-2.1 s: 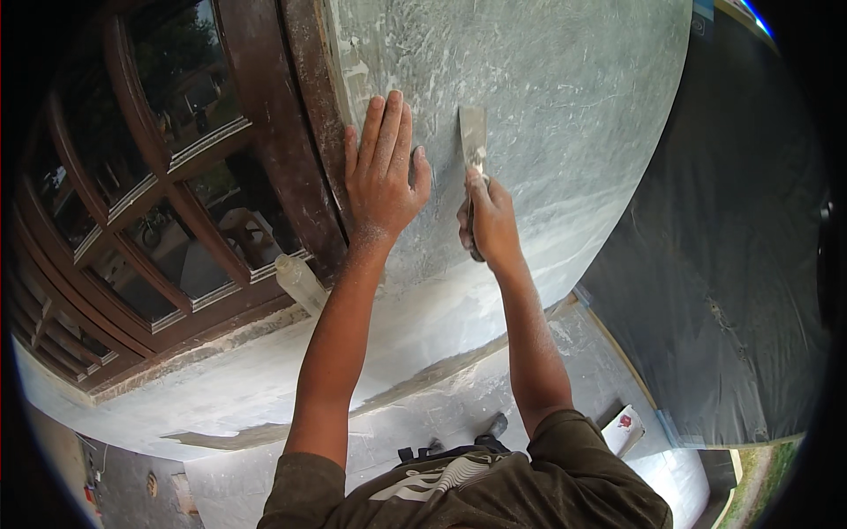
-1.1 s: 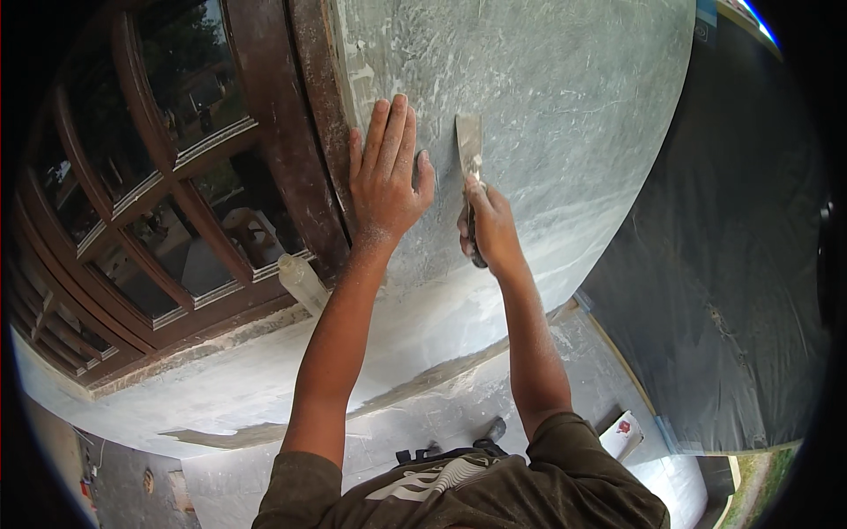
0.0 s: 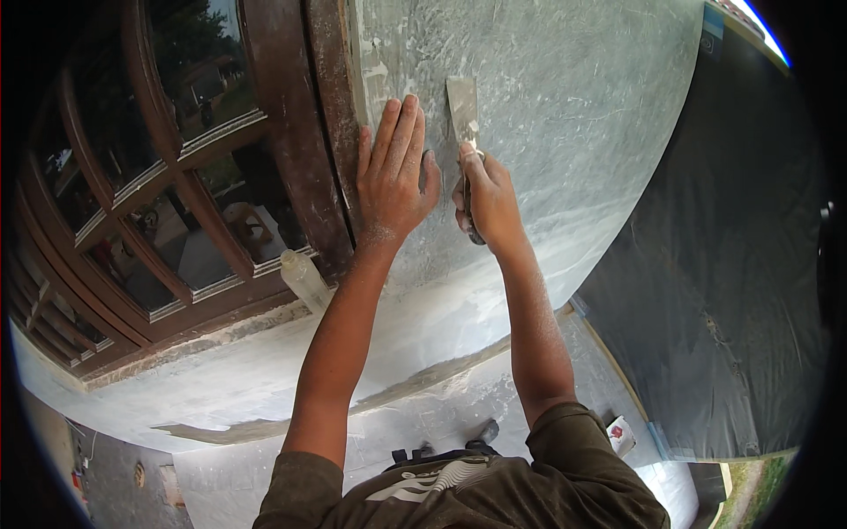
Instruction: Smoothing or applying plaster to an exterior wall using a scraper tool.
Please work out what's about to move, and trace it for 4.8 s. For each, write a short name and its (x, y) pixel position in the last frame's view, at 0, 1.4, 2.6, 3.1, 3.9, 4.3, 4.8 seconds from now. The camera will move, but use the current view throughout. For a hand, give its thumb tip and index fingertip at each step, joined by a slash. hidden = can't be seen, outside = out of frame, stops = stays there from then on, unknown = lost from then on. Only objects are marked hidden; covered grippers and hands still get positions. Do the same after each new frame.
metal putty scraper with black and yellow handle: (468, 145) (469, 138) (429, 185) (436, 141) (414, 139) (415, 149) (416, 141)
right hand: (466, 153)/(460, 181) (466, 146)/(462, 175) (430, 173)/(420, 207) (432, 151)/(423, 183) (405, 150)/(406, 182) (403, 150)/(411, 176) (403, 153)/(416, 183)

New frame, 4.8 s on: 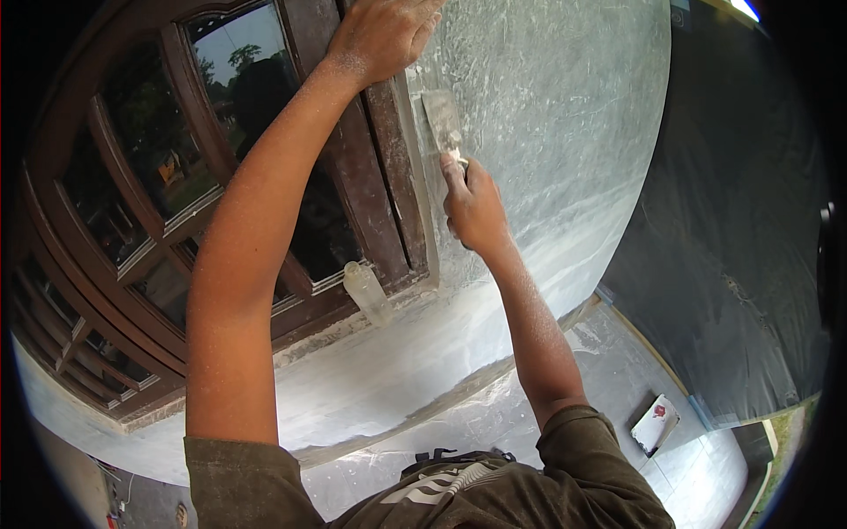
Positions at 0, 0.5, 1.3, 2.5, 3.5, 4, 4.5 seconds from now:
metal putty scraper with black and yellow handle: (453, 155) (451, 166) (439, 146) (439, 154) (447, 163) (460, 129) (455, 154)
right hand: (444, 166)/(456, 191) (444, 165)/(454, 187) (433, 151)/(441, 176) (432, 151)/(442, 174) (435, 158)/(448, 181) (445, 138)/(458, 161) (444, 149)/(454, 175)

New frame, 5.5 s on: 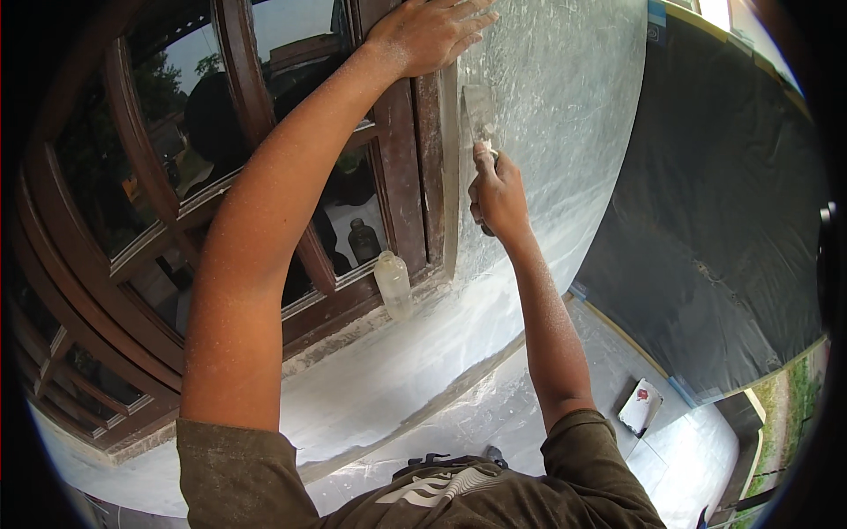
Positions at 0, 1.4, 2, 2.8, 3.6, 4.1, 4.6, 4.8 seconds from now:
metal putty scraper with black and yellow handle: (484, 145) (485, 147) (484, 169) (469, 224) (464, 222) (513, 240) (509, 205) (484, 200)
left hand: (476, 40)/(489, 14) (478, 40)/(487, 19) (481, 43)/(490, 18) (483, 63)/(491, 23) (488, 63)/(496, 20) (527, 85)/(517, 42) (502, 230)/(467, 191) (495, 259)/(464, 222)
right hand: (477, 139)/(477, 166) (479, 141)/(478, 166) (475, 170)/(477, 194) (461, 227)/(465, 229) (458, 224)/(461, 231) (520, 245)/(501, 242) (513, 236)/(516, 205) (497, 231)/(485, 197)

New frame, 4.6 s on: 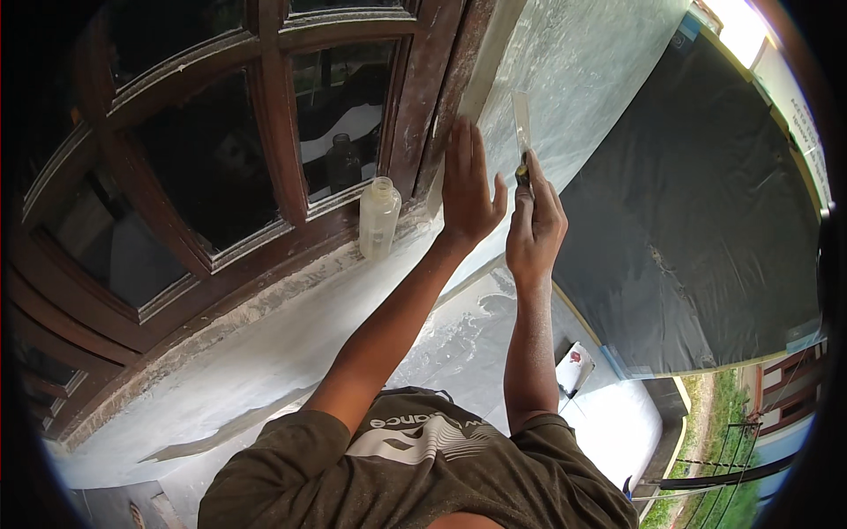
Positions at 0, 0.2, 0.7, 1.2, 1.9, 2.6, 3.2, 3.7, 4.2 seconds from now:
metal putty scraper with black and yellow handle: (524, 152) (504, 141) (512, 114) (514, 118) (542, 115) (522, 128) (483, 225) (462, 295) (443, 335)
left hand: (500, 176)/(476, 126) (482, 205)/(460, 158) (482, 222)/(463, 170) unknown
right hand: (522, 186)/(532, 155) (510, 178)/(508, 139) (528, 151)/(518, 121) (521, 154)/(524, 144) (553, 160)/(549, 131) (527, 158)/(517, 122) (479, 247)/(488, 222) (458, 303)/(460, 285) (432, 342)/(432, 328)

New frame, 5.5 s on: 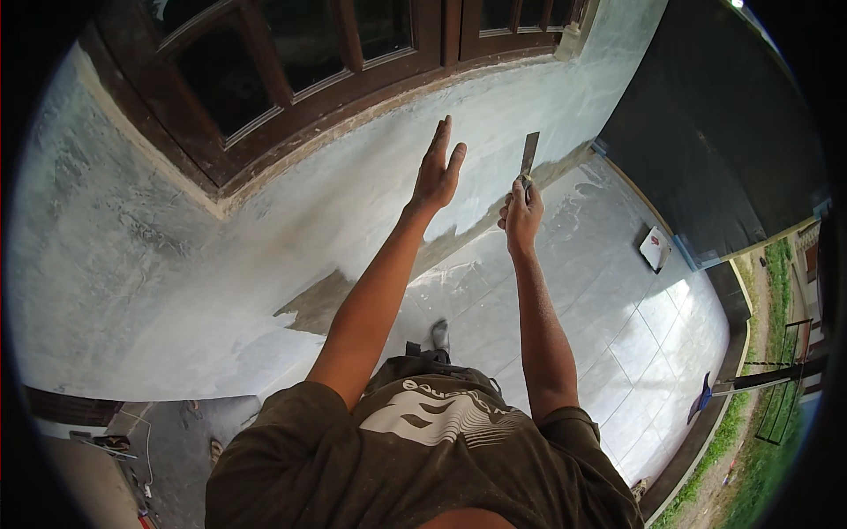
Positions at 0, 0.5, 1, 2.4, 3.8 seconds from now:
metal putty scraper with black and yellow handle: (524, 177) (462, 220) (332, 231) (80, 271) hidden
left hand: (467, 141)/(450, 113) (374, 195)/(357, 160) unknown
right hand: (516, 182)/(512, 184) (451, 227)/(447, 228) (326, 236)/(325, 242) (81, 283)/(82, 270) unknown

